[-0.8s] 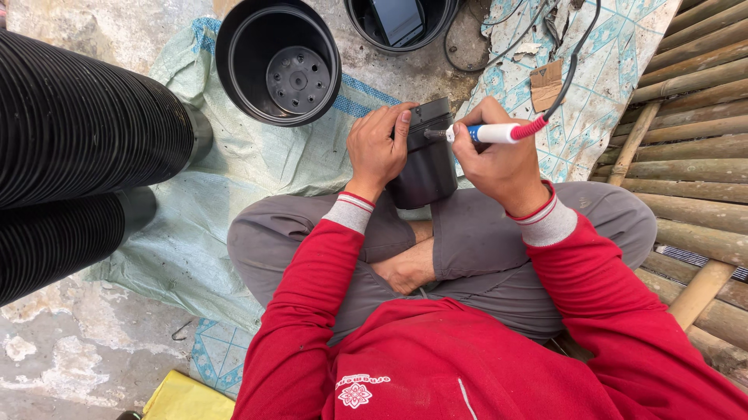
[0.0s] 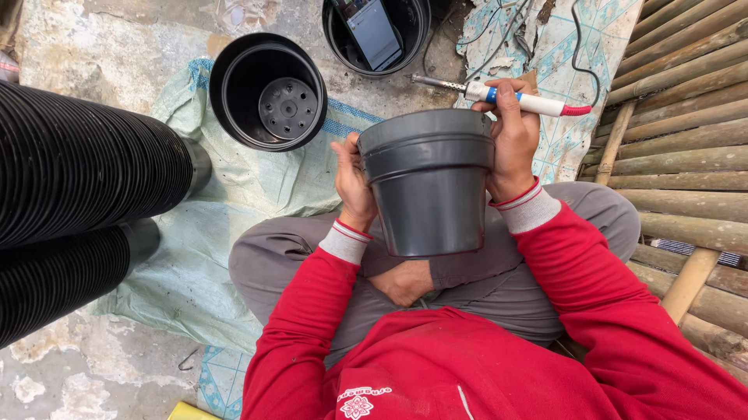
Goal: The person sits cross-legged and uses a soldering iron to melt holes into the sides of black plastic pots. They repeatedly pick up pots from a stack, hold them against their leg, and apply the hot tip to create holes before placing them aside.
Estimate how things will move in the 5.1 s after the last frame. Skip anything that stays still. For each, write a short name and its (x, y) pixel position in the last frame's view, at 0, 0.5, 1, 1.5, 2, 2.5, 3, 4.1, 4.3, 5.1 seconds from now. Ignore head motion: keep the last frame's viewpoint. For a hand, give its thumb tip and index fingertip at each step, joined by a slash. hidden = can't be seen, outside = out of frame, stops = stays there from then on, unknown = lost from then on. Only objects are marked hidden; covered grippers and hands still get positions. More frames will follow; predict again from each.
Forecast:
nested black plastic pots: (428, 181) (430, 188) (405, 171) (405, 170) (406, 170) (407, 172) (406, 172) (438, 180) (433, 186) (408, 170)
white soldering iron: (505, 98) (476, 123) (495, 150) (475, 154) (465, 153) (449, 151) (445, 152) (522, 91) (492, 109) (489, 147)
left hand: (328, 144)/(372, 141) (414, 157)/(403, 165) (373, 125)/(375, 140) (375, 123)/(374, 142) (379, 124)/(376, 143) (380, 125)/(378, 144) (382, 125)/(379, 144) (345, 141)/(384, 120) (388, 162)/(397, 159) (378, 122)/(381, 133)
right hand: (511, 83)/(499, 85) (456, 110)/(462, 103) (473, 141)/(476, 139) (454, 148)/(457, 146) (443, 149)/(450, 146) (429, 149)/(437, 146) (426, 151)/(436, 149) (522, 81)/(508, 85) (484, 99)/(479, 99) (473, 139)/(470, 136)

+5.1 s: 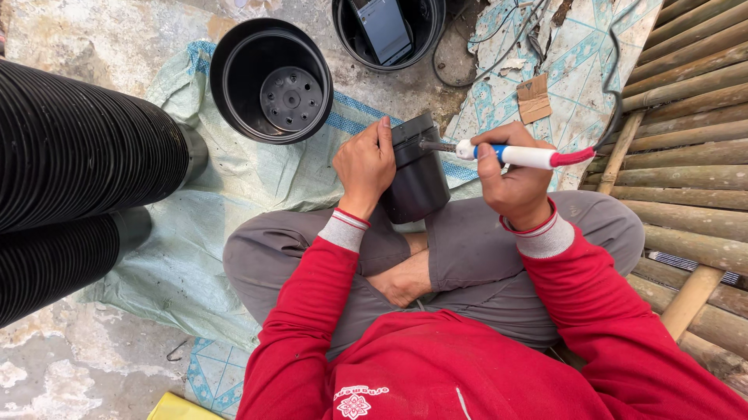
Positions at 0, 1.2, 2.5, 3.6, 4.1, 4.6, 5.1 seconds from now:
nested black plastic pots: (413, 170) (414, 172) (415, 170) outside hidden hidden hidden
white soldering iron: (500, 153) (484, 158) (461, 158) (594, 71) (607, 75) (601, 75) (599, 76)
left hand: (385, 119)/(386, 131) (389, 119)/(386, 141) (388, 120)/(388, 134) outside unknown
right hand: (484, 143)/(481, 141) (467, 149)/(467, 148) (443, 149)/(448, 150) (627, 64)/(602, 81) (626, 60)/(607, 69) (623, 59)/(602, 70) (617, 60)/(600, 68)

